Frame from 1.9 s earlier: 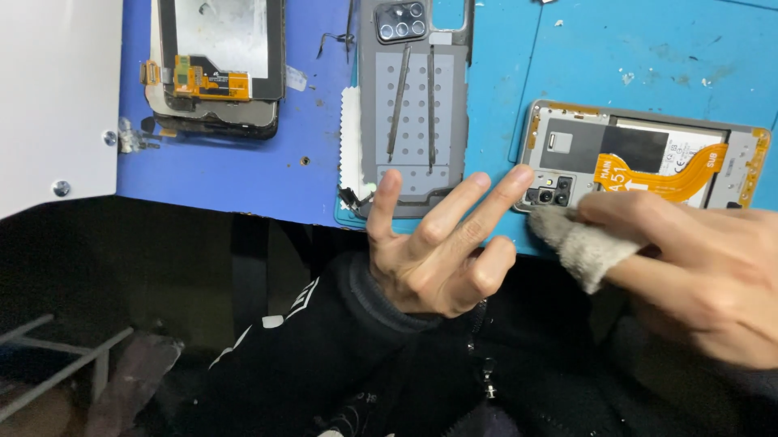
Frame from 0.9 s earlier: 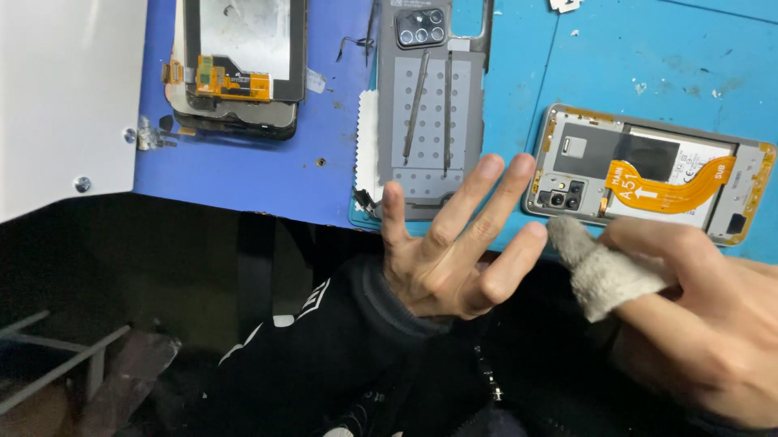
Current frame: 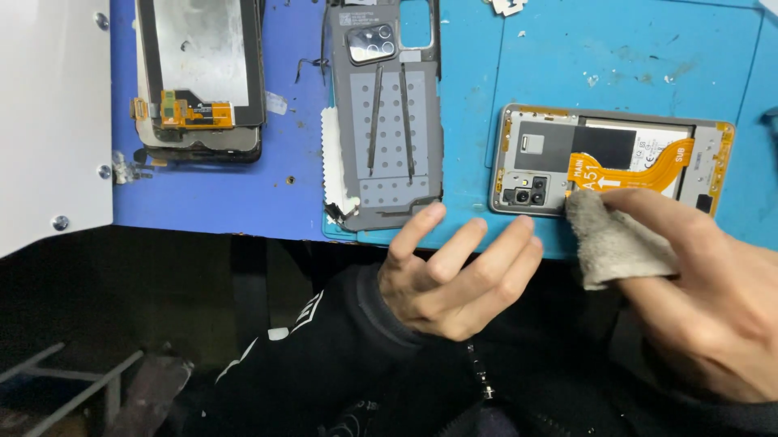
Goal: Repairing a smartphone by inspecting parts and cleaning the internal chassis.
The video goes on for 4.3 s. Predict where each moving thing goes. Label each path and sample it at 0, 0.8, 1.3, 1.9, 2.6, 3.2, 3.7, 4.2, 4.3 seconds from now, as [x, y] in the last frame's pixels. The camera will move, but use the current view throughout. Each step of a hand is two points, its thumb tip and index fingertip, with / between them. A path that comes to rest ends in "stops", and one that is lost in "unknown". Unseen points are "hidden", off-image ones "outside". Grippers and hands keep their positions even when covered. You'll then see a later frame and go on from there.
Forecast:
dirty white cleaning cloth: [614, 243] [578, 219] [586, 202] [594, 186] [596, 187] [579, 171] [568, 127] [561, 130] [568, 127]
right hand: [631, 288]/[600, 235] [613, 285]/[584, 237] unknown

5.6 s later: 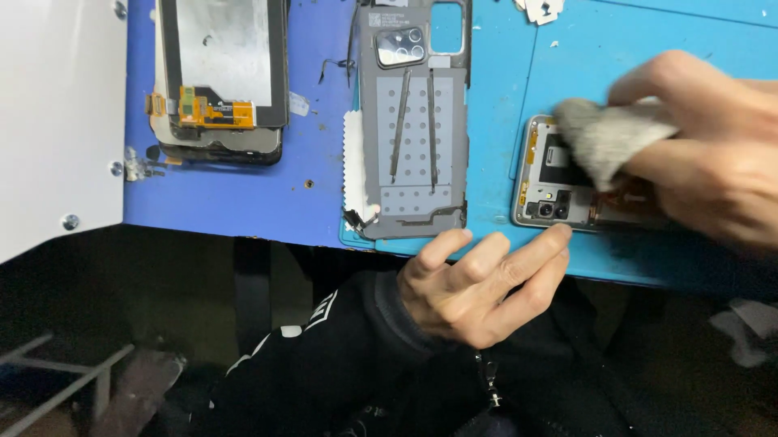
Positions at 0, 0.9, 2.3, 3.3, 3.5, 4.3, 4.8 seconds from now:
dirty white cleaning cloth: [608, 137] [712, 149] [654, 145] [738, 150] [694, 161] [635, 158] [665, 150]
left hand: [536, 257]/[548, 252] [545, 258]/[556, 258] [551, 253]/[569, 252] [549, 253]/[558, 259] stops
right hand: [661, 165]/[614, 139] [719, 150]/[693, 141] [681, 183]/[618, 138] [695, 158]/[680, 143] [669, 179]/[680, 148] [675, 176]/[644, 153] [677, 167]/[647, 145]

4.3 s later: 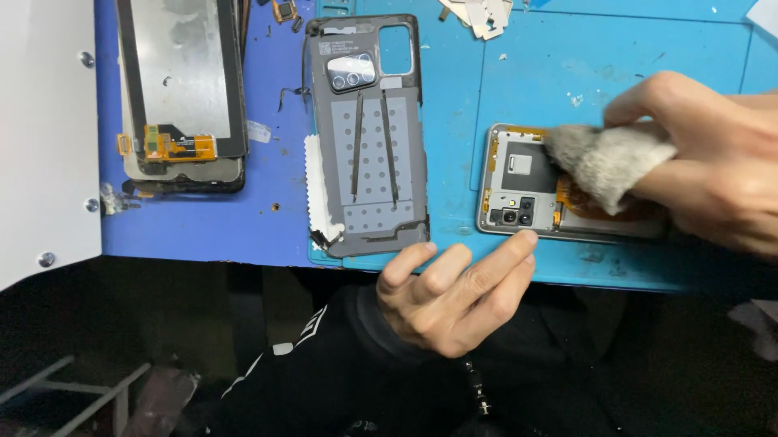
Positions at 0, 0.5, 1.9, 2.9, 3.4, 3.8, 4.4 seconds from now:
dirty white cleaning cloth: [605, 160] [629, 152] [621, 159] [700, 160] [611, 144] [646, 143] [741, 155]
left hand: [511, 260]/[520, 263] [512, 259]/[520, 260] [517, 266]/[526, 263] [521, 258]/[530, 261] [521, 257]/[534, 253] [523, 256]/[533, 250] [523, 262]/[534, 257]
right hand: [646, 175]/[613, 155] [643, 168]/[611, 148] [665, 175]/[605, 151] [698, 166]/[642, 153] [720, 165]/[609, 148] [759, 181]/[680, 146] [719, 168]/[733, 160]

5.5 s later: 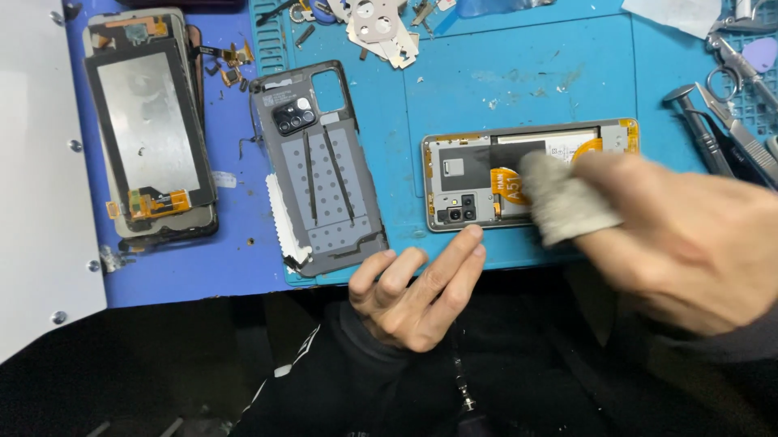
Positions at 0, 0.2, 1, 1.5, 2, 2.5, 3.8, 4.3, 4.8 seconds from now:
dirty white cleaning cloth: [563, 200] [564, 213] [603, 195] [628, 165] [636, 194] [584, 148] [676, 190] [677, 177] [654, 176]
opened smartphone chassis with orange A51 flex cable: [530, 175] [530, 175] [530, 175] [530, 175] [530, 175] [530, 175] [530, 175] [530, 175] [559, 192]
left hand: [465, 255]/[472, 250] [465, 255]/[473, 249] [461, 260]/[475, 251] [462, 255]/[474, 250] [462, 258]/[475, 252] [460, 262]/[472, 253] [468, 257]/[476, 249] [574, 268]/[616, 233] [625, 236]/[592, 120]
right hand: [612, 220]/[579, 181] [588, 240]/[566, 210] [627, 216]/[601, 186] [656, 196]/[627, 167] [668, 211]/[650, 189] [656, 178]/[611, 155] [696, 218]/[657, 185] [711, 204]/[687, 185] [672, 216]/[661, 191]

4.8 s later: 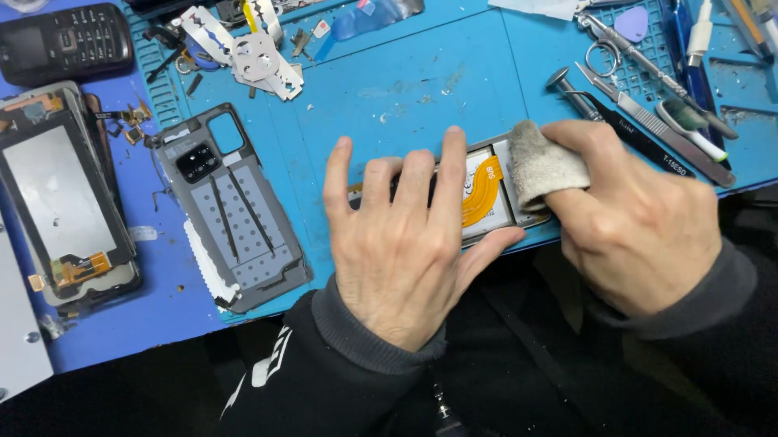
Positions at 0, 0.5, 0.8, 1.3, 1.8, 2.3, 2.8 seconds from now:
dirty white cleaning cloth: [543, 169] [568, 225] [556, 196] [593, 258] [577, 163] [406, 201] [381, 213]
opened smartphone chassis with orange A51 flex cable: [467, 197] [472, 197] [473, 198] [470, 193] [413, 227] [383, 244] [392, 248]
left hand: [517, 235]/[455, 133] [508, 243]/[446, 146] [508, 243]/[445, 141] [505, 248]/[437, 144] [445, 278]/[444, 231] [457, 289]/[447, 254] [480, 304]/[478, 261]
right hand: [567, 205]/[552, 182] [588, 234]/[559, 210] [582, 221]/[563, 206] [618, 272]/[589, 252] [597, 167]/[556, 162] [459, 212]/[393, 200] [435, 244]/[368, 214]

